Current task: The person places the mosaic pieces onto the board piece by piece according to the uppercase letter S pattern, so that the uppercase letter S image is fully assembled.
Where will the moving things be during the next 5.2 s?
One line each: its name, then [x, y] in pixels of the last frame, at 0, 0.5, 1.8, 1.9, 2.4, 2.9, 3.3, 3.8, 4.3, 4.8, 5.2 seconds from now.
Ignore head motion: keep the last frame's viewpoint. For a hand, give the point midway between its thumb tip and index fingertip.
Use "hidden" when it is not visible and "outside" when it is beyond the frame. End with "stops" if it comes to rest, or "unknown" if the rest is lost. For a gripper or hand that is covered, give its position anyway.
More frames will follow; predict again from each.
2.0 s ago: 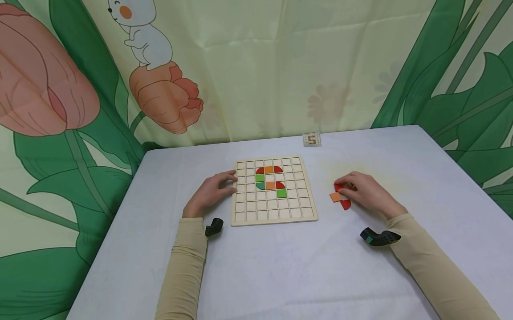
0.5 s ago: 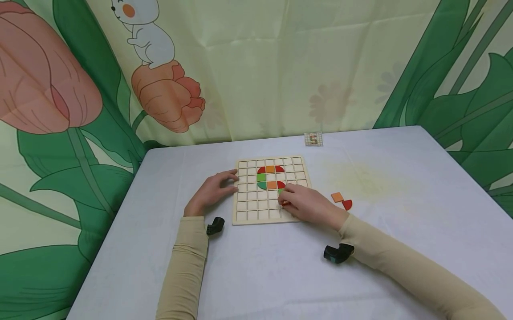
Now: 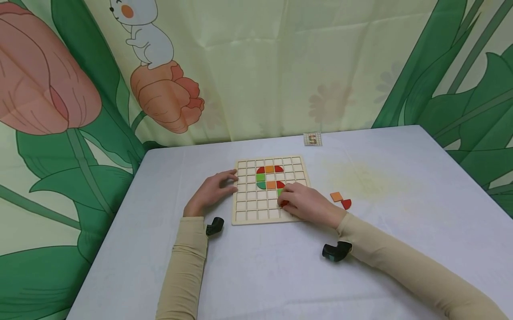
orange square mosaic piece: [336, 196] [336, 196] [336, 196] [336, 196] [336, 197] [335, 196] [334, 192] [333, 193] [324, 190] [290, 198] [275, 202]
right hand: [284, 209] [285, 205] [344, 187] [346, 187] [339, 192] [335, 198] [335, 193] [335, 195] [324, 192] [291, 200] [278, 205]

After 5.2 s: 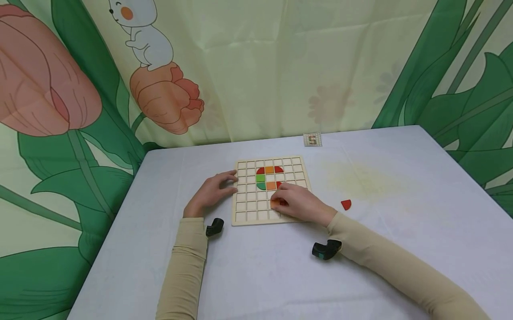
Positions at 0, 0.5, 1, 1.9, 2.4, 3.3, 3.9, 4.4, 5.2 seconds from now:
red quarter-circle mosaic piece: [346, 204] [346, 204] [346, 204] [346, 204] [346, 204] [346, 200] [339, 194] [336, 192] [292, 195]
right hand: [278, 205] [275, 205] [275, 206] [303, 195] [338, 196] [347, 206] [343, 195] [340, 196] [294, 198]

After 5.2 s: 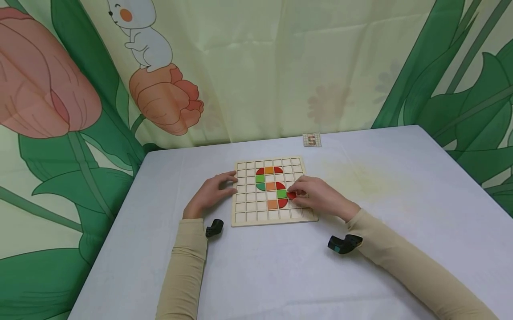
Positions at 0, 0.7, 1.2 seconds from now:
red quarter-circle mosaic piece: [292, 196] [262, 204] [261, 204]
right hand: [293, 199] [262, 207] [264, 207]

